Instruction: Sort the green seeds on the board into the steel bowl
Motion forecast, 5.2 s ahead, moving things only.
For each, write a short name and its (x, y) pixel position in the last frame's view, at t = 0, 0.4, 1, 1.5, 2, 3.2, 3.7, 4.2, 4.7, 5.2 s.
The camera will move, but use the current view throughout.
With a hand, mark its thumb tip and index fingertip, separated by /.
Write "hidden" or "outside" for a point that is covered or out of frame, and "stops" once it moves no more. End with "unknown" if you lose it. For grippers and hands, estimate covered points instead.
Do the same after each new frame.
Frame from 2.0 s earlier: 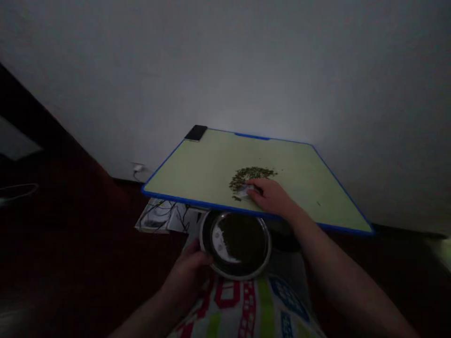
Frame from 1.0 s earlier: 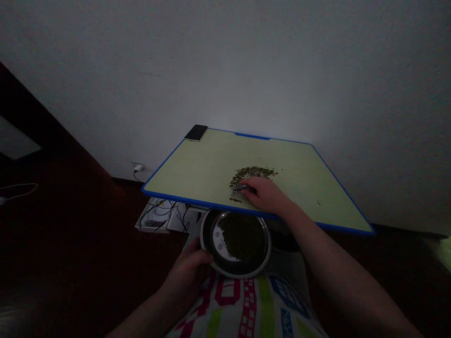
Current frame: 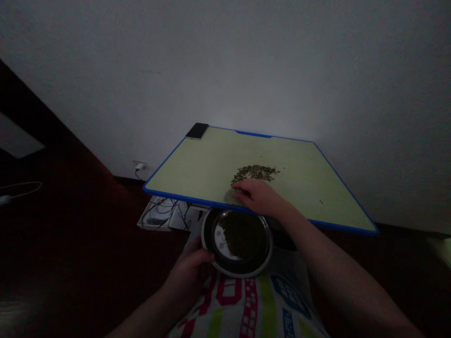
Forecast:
steel bowl with green seeds: (237, 240) (237, 240) (236, 241) (234, 237) (224, 224) (201, 213) stops
steel bowl with white rice: (283, 238) (283, 238) (283, 238) (283, 238) (283, 238) (283, 238) (283, 238) (288, 235) (276, 246) (243, 240)
clear plastic triangle scraper: (232, 196) (231, 196) (243, 198) (270, 186) (272, 184) (278, 182) (276, 181) (275, 179) (284, 178) (280, 182)
left hand: (216, 258)/(218, 233) (216, 258)/(218, 235) (216, 259)/(218, 236) (212, 251)/(215, 227) (208, 235)/(207, 224) (259, 241)/(257, 241) unknown
right hand: (236, 195)/(230, 189) (236, 194)/(229, 189) (248, 197)/(240, 191) (275, 185)/(270, 180) (276, 184)/(271, 179) (279, 181)/(274, 177) (279, 182)/(273, 177) (280, 180)/(275, 176) (286, 172)/(284, 170) (281, 177)/(282, 182)

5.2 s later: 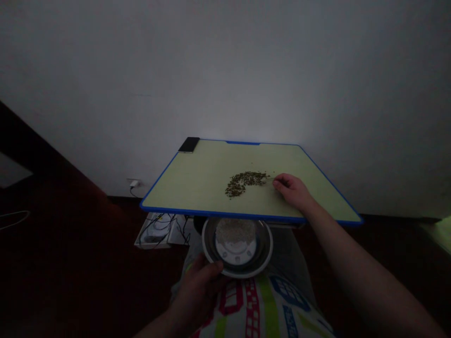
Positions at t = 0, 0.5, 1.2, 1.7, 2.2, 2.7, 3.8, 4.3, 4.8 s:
clear plastic triangle scraper: (271, 186) (257, 189) (253, 187) (251, 186) (252, 189) (253, 191) (247, 200) (261, 194) (258, 190)
left hand: (225, 264)/(219, 248) (227, 268)/(224, 242) (227, 268)/(225, 240) stops
right hand: (271, 182)/(273, 186) (261, 187)/(257, 185) (258, 185)/(254, 181) (255, 185)/(249, 181) (257, 188)/(252, 184) (260, 190)/(254, 187) (255, 199)/(249, 196) (266, 193)/(264, 189) (264, 190)/(262, 188)

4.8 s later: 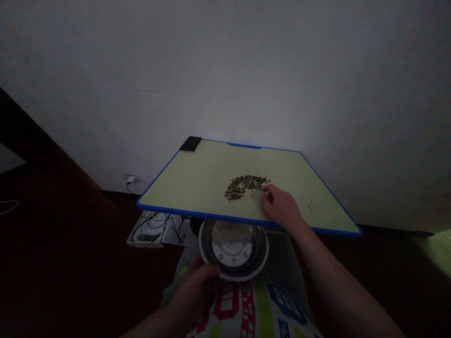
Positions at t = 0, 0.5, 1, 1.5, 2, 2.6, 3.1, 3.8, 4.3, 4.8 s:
right hand: (264, 195)/(262, 192) (257, 192)/(256, 189) (259, 194)/(258, 190) (259, 194)/(257, 190) (257, 193)/(255, 188) (256, 196)/(253, 192) (255, 195)/(252, 190) (258, 193)/(256, 189) (256, 194)/(253, 189) (257, 197)/(254, 193)

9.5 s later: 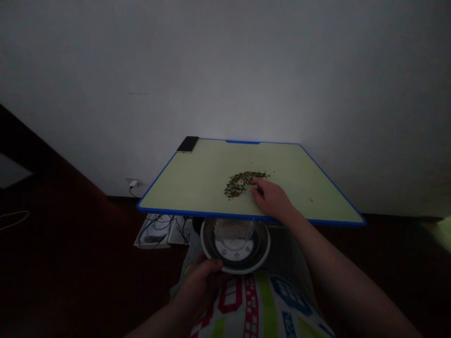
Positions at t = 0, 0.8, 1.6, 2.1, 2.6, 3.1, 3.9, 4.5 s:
clear plastic triangle scraper: (249, 189) (247, 193) (248, 191) (249, 189) (248, 192) (246, 191) (242, 192) (239, 191)
right hand: (254, 189)/(250, 185) (253, 193)/(250, 189) (252, 193)/(249, 189) (253, 191)/(250, 186) (252, 194)/(249, 189) (250, 192)/(247, 187) (246, 193)/(242, 187) (244, 191)/(240, 186)

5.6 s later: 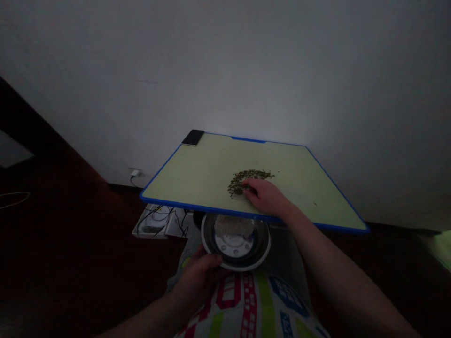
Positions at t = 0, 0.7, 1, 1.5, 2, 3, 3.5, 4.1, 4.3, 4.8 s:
steel bowl with white rice: (236, 238) (236, 238) (236, 238) (236, 238) (236, 239) (236, 239) (236, 239) (236, 239) (236, 238) (255, 238)
clear plastic triangle scraper: (240, 189) (241, 189) (242, 188) (239, 189) (237, 188) (267, 197) (238, 199) (231, 204) (235, 208) (273, 203)
left hand: (223, 259)/(222, 233) (223, 260)/(222, 234) (224, 260)/(221, 233) (223, 259)/(219, 234) (224, 259)/(218, 234) (224, 259)/(222, 232) (224, 259)/(222, 231) (224, 260)/(222, 232) (224, 260)/(221, 231) (242, 253)/(241, 237)
right hand: (245, 192)/(240, 186) (246, 191)/(240, 185) (246, 189)/(242, 184) (244, 192)/(239, 186) (241, 190)/(236, 186) (272, 195)/(270, 193) (244, 195)/(242, 195) (237, 202)/(231, 201) (240, 207)/(235, 207) (275, 198)/(273, 196)

